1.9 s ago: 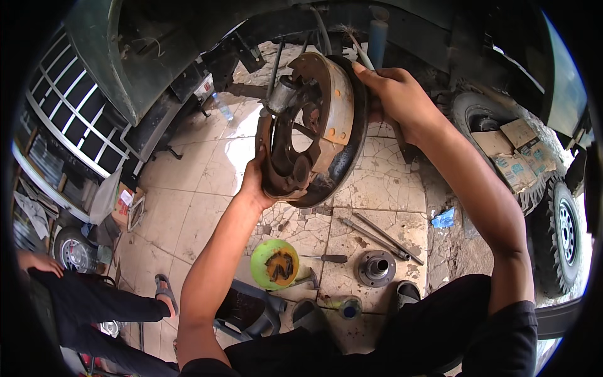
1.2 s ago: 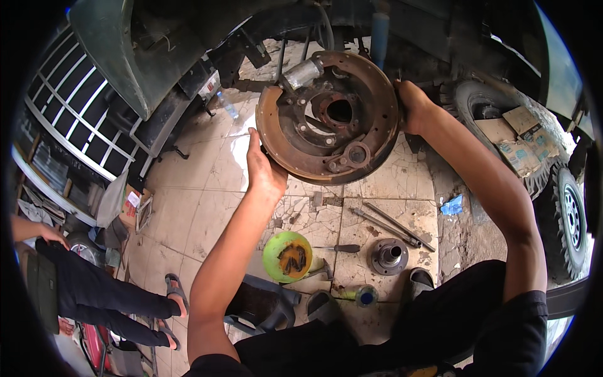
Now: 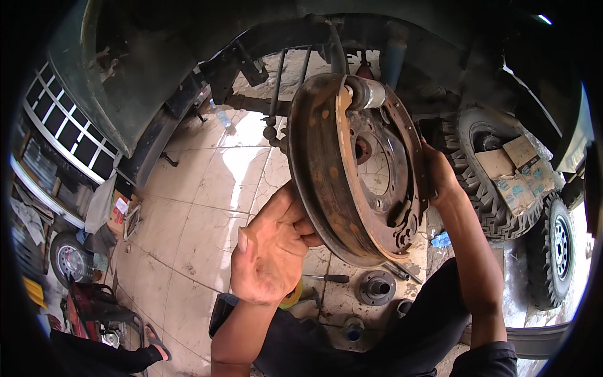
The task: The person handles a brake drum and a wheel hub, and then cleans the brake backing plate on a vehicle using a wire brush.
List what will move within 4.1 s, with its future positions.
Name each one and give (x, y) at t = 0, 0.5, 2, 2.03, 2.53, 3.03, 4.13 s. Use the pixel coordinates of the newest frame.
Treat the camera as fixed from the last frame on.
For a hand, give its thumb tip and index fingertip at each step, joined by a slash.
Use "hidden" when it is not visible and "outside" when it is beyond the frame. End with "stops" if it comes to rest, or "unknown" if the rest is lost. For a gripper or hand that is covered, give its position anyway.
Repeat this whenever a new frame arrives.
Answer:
rusty drum brake backing plate with shoes: (356, 170) (356, 168) (344, 164) (343, 164) (349, 172) (341, 173) (339, 176)
small thin pale-handled brush: hidden hidden (437, 134) (436, 133) (425, 129) (412, 136) (381, 144)
left hand: (218, 233)/(300, 177) (283, 188)/(299, 183) (258, 179)/(283, 167) (256, 179)/(281, 166) (317, 190)/(300, 176) (316, 183)/(298, 172) (324, 184)/(303, 175)
right hand: (421, 141)/(401, 142) (426, 136)/(406, 145) (427, 135)/(403, 137) (425, 136)/(402, 138) (415, 134)/(400, 141) (402, 137)/(393, 146) (400, 161)/(391, 148)

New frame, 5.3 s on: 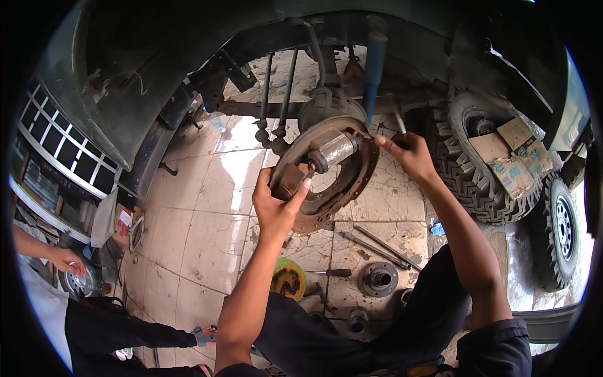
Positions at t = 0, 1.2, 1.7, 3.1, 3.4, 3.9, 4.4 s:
rusty drum brake backing plate with shoes: (323, 173) (296, 168) (251, 107) (279, 99) (287, 96) (294, 90) (294, 88)
small thin pale-handled brush: (399, 123) (369, 113) (298, 42) (327, 55) (334, 50) (334, 44) (334, 38)
left hand: (308, 183)/(290, 172) (232, 178)/(261, 172) (248, 171)/(260, 170) (267, 192)/(254, 181) (276, 182)/(259, 168) (304, 122)/(271, 98) (302, 108)/(276, 98)
right hand: (389, 136)/(394, 144) (341, 129)/(333, 151) (279, 60)/(291, 84) (314, 60)/(314, 76) (321, 60)/(321, 73) (310, 57)/(316, 65) (309, 53)/(309, 66)

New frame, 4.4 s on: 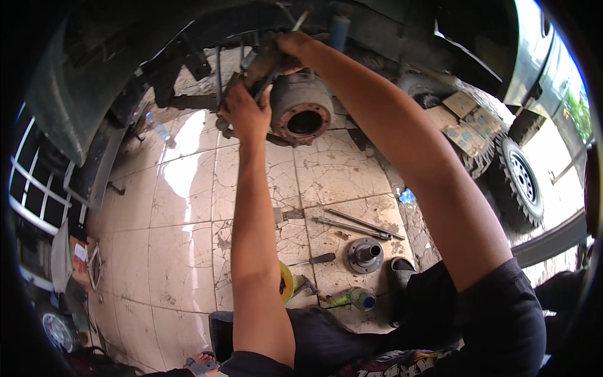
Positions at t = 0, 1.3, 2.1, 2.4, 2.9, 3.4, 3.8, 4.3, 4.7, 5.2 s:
rusty drum brake backing plate with shoes: (259, 70) (273, 74) (293, 78) (278, 97) hidden hidden hidden hidden hidden hidden
small thin pale-handled brush: (300, 22) (354, 74) (358, 140) (337, 179) (317, 229) (298, 262) (299, 291) (301, 288) (303, 287) (326, 235)
left hand: (270, 88)/(242, 80) (277, 96)/(250, 83) (275, 104)/(247, 89) (271, 114)/(243, 88) (287, 256)/(283, 229) (277, 296)/(270, 282) (276, 315)/(266, 306) (300, 311)/(293, 303) (316, 346)/(307, 331) (341, 311)/(338, 285)
right hand: (275, 36)/(272, 50) (349, 81)/(351, 97) (361, 144)/(371, 148) (345, 179)/(353, 175) (325, 229)/(331, 225) (313, 258)/(312, 255) (315, 275)/(309, 274) (318, 272)/(304, 277) (324, 266)/(318, 268) (349, 263)/(369, 244)

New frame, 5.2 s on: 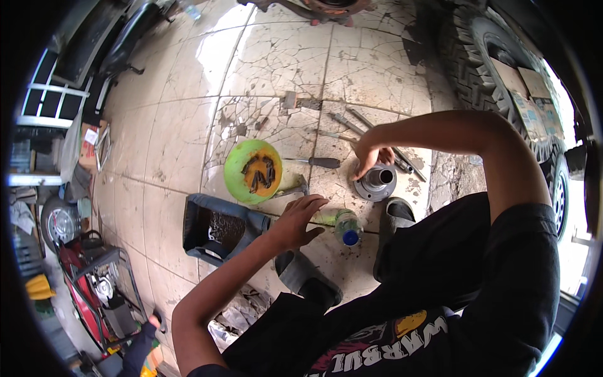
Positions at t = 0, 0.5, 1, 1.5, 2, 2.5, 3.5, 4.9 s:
flanged steel wheel hub spindle: (375, 181) (363, 167) (306, 190) (318, 223) (280, 189) (260, 164) (328, 98) (351, 80)
left hand: (320, 232)/(327, 200) (326, 188)/(321, 171) (258, 156)/(316, 145) (322, 205)/(337, 183) (274, 159)/(309, 147) (236, 133)/(287, 123) (288, 96)/(290, 87) (288, 99)/(293, 89)
right hand: (352, 179)/(383, 167) (368, 176)/(381, 175) (363, 221)/(351, 188) (292, 198)/(291, 174) (310, 182)/(275, 153) (281, 175)/(265, 104) (305, 90)/(310, 79) (346, 35)/(344, 46)

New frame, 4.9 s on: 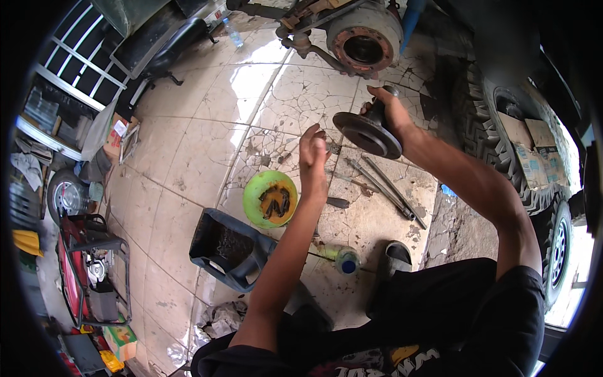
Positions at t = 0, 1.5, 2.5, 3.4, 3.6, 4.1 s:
flanged steel wheel hub spindle: (369, 130) (347, 176) (349, 160) (340, 147) (333, 147) (343, 153)
left hand: (316, 139)/(320, 131) (354, 161)/(335, 161) (333, 140)/(327, 139) (299, 132)/(319, 126) (288, 135)/(308, 126) (293, 139)/(318, 126)
right hand: (370, 90)/(368, 100) (344, 153)/(353, 149) (366, 126)/(354, 136) (358, 164)/(366, 131) (355, 170)/(360, 138) (361, 112)/(357, 133)

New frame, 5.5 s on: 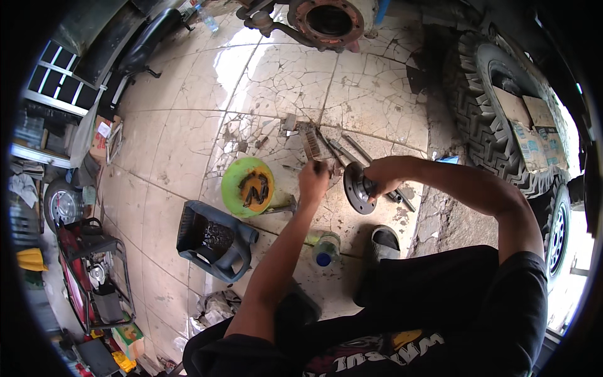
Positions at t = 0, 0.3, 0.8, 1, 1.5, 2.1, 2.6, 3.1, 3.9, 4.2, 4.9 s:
flanged steel wheel hub spindle: (362, 187) (358, 198) stops
wooden wire brush: (312, 151) (303, 154) (301, 134) (325, 104) (429, 39) outside outside (384, 45) (416, 16) outside outside
left hand: (330, 161)/(325, 163) (315, 172)/(302, 175) (303, 159)/(304, 154) (321, 138)/(330, 133) (297, 27)/(285, 26) outside outside outside (335, 148)/(325, 120) (349, 154)/(339, 125) (343, 152)/(334, 126)
right hand: (371, 203)/(378, 189) (373, 208)/(370, 206) (331, 188)/(338, 187) (339, 103)/(328, 118) (407, 68)/(422, 49) (377, 3)/(380, 1) (384, 18)/(391, 19) (367, 44)/(379, 46) (385, 31)/(390, 16) (382, 17)/(384, 1) (375, 5)/outside

